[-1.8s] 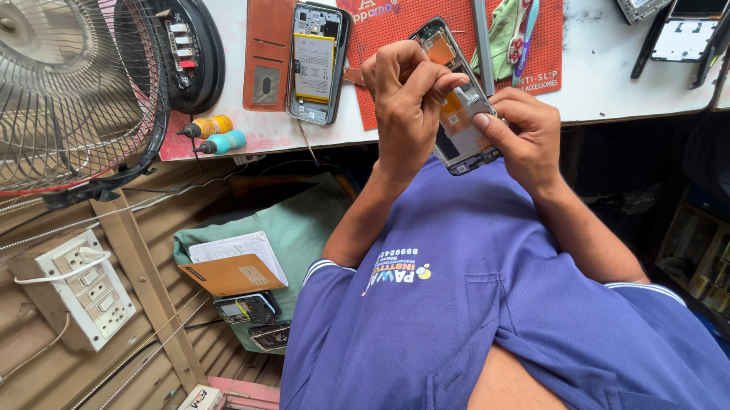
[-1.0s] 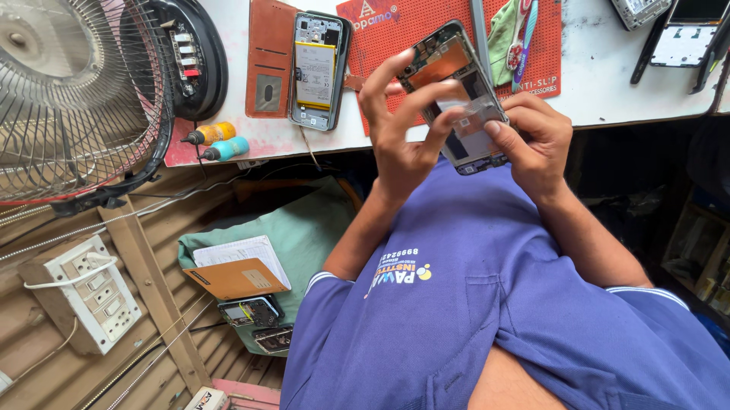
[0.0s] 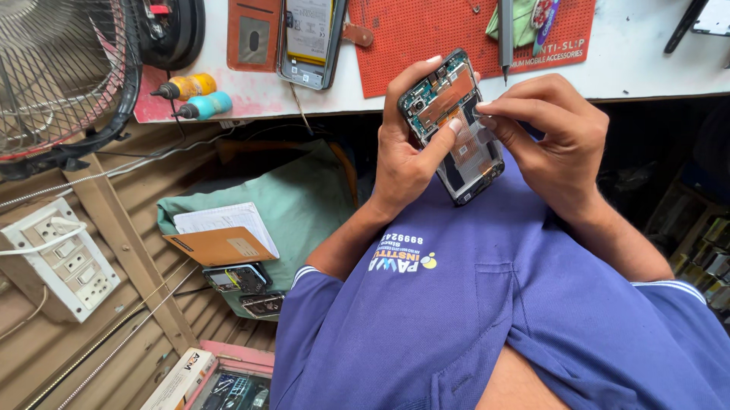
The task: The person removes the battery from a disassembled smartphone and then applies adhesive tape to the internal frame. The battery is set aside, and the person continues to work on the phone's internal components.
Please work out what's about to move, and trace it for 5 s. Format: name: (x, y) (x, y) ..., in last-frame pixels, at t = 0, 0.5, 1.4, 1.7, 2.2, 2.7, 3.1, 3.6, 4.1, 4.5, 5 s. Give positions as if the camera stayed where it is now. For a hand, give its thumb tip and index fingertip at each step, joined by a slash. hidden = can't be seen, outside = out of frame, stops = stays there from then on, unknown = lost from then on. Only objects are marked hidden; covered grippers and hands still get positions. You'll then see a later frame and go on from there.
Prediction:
disassembled smartphone frame with orange flex cable: (452, 128) (454, 130) (456, 130) (456, 129) (455, 129) (453, 128) (453, 127) (452, 129) (452, 128) (451, 127) (445, 102)
thin metal razor blade: (479, 110) (476, 112) (475, 113) (474, 113) (473, 116) (474, 119) (475, 123) (477, 130) (477, 134) (479, 133) hidden
small clear plastic film strip: hidden hidden hidden hidden hidden hidden hidden hidden hidden (473, 136) (476, 106)
right hand: (484, 118)/(489, 107) (479, 118)/(488, 110) (487, 118)/(486, 114) (489, 120)/(486, 115) (490, 124)/(487, 117) (487, 125)/(488, 119) (491, 130)/(490, 123) (489, 135)/(490, 130) (492, 140)/(491, 134) (492, 140)/(494, 133) (506, 118)/(493, 114)

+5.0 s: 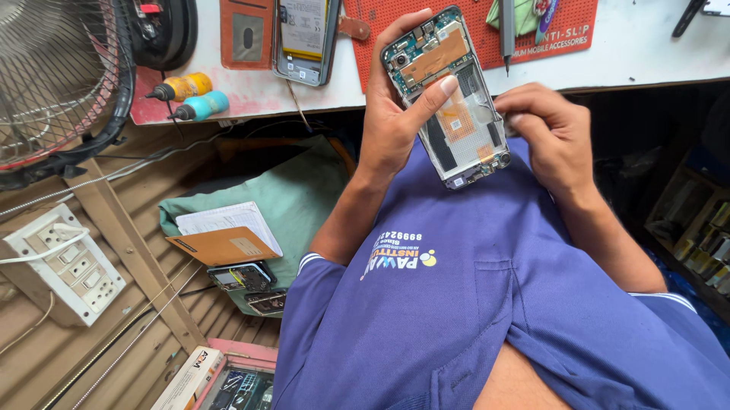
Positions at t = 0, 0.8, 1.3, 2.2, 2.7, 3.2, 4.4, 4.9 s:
disassembled smartphone frame with orange flex cable: (446, 98) (468, 69) (468, 73) (508, 47) (495, 60) (478, 85) stops
small clear plastic film strip: (477, 102) (480, 73) (487, 77) (398, 84) hidden hidden hidden hidden
left hand: (452, 86)/(422, 28) (470, 72)/(468, 59) (469, 73)/(467, 66) (388, 88)/(387, 81) (399, 177)/(402, 172) (443, 113)/(445, 74) (463, 105)/(469, 63) (485, 109)/(471, 60)
right hand: (508, 114)/(494, 110) (501, 99)/(497, 92) (503, 99)/(497, 90) (548, 77)/(537, 70) (537, 88)/(528, 82) (528, 106)/(512, 100) (583, 92)/(602, 84) (581, 83)/(584, 80)

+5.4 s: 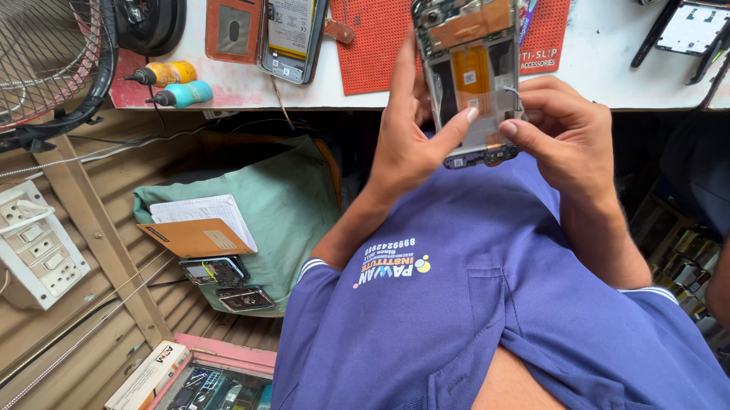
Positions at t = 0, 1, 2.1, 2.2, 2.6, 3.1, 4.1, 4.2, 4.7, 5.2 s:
disassembled smartphone frame with orange flex cable: (469, 75) (469, 45) (463, 54) (464, 54) (454, 53) (472, 63) (430, 56) (429, 52) (465, 21) (486, 14)
thin metal razor blade: hidden hidden hidden hidden hidden hidden (614, 57) (616, 74) (572, 186) (564, 168)
wide clear plastic film piece: (484, 118) (475, 88) (465, 103) (463, 102) (466, 101) (478, 99) (565, 58) hidden hidden hidden
left hand: (470, 116)/(418, 32) (480, 94)/(474, 79) (451, 94)/(443, 89) (443, 90)/(441, 82) (458, 93)/(445, 86) (464, 112)/(456, 47) (420, 100)/(404, 35) (419, 96)/(403, 36) (445, 67)/(441, 0) (456, 58)/outside
right hand: (502, 127)/(502, 101) (489, 112)/(491, 85) (491, 112)/(487, 91) (491, 112)/(487, 91) (470, 117)/(498, 87) (480, 100)/(496, 96) (567, 72)/(602, 55) (577, 86)/(608, 71) (581, 175)/(583, 175) (557, 252)/(559, 248)

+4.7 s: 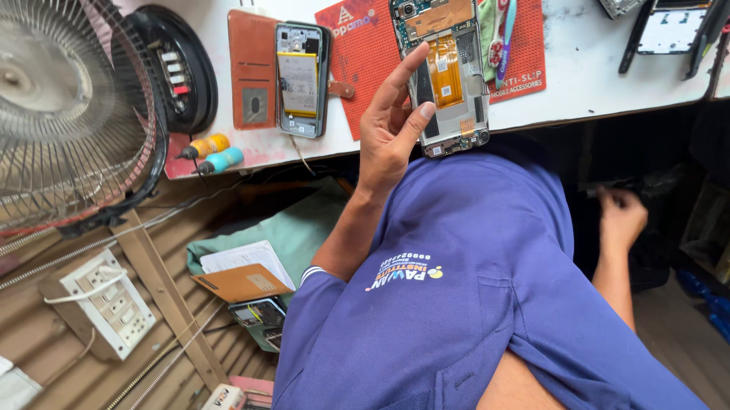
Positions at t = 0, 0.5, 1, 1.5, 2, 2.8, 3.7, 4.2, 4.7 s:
disassembled smartphone frame with orange flex cable: (440, 68) (456, 60) (452, 61) (428, 54) (406, 59) (375, 67) (334, 92) (330, 93) (358, 107)
thin metal razor blade: (595, 190) (578, 175) (554, 153) (518, 122) (458, 98) (416, 110) (364, 130) (402, 137) hidden
left hand: (431, 108)/(416, 56) (438, 99)/(429, 44) (438, 102)/(423, 44) (442, 112)/(366, 43) (433, 112)/(375, 73) (403, 118)/(348, 81) (356, 137)/(306, 105) (337, 138)/(295, 77) (364, 151)/(323, 96)
right hand: (603, 178)/(605, 177) (597, 259)/(598, 255) (580, 177)/(594, 172) (520, 122)/(535, 106) (465, 105)/(469, 95) (422, 115)/(424, 104) (374, 134)/(373, 127) (393, 140)/(386, 140) (368, 157)/(363, 148)

